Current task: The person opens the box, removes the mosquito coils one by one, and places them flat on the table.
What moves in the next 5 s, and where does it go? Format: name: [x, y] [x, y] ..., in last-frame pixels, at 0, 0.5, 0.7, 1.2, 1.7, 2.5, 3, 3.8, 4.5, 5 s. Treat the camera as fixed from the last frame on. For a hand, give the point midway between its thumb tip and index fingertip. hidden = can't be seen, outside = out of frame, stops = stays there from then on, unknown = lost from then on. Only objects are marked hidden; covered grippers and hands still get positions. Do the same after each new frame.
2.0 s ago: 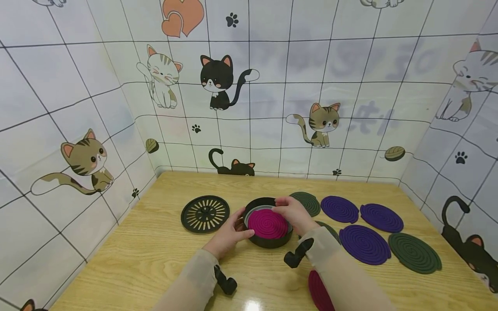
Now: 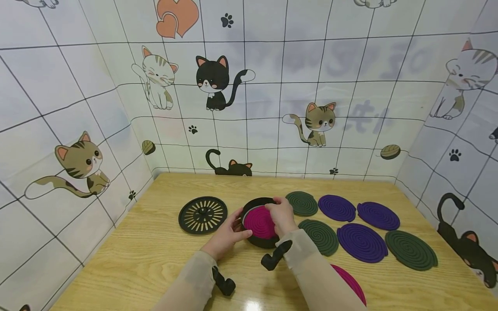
magenta mosquito coil: [261, 222] [262, 220] [262, 220] [262, 221] [262, 220] [263, 219] [262, 219] [264, 218] [268, 213] [277, 209]
right hand: [273, 201] [278, 199] [279, 199] [277, 203] [276, 205] [273, 207] [272, 207] [277, 206] [283, 202] [291, 200]

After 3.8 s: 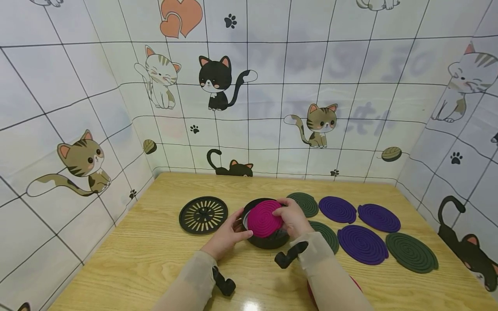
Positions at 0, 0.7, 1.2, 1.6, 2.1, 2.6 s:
magenta mosquito coil: [265, 219] [269, 213] [278, 209] [296, 210] [313, 216] [330, 226]
right hand: [278, 207] [284, 203] [292, 201] [311, 201] [327, 208] [344, 218]

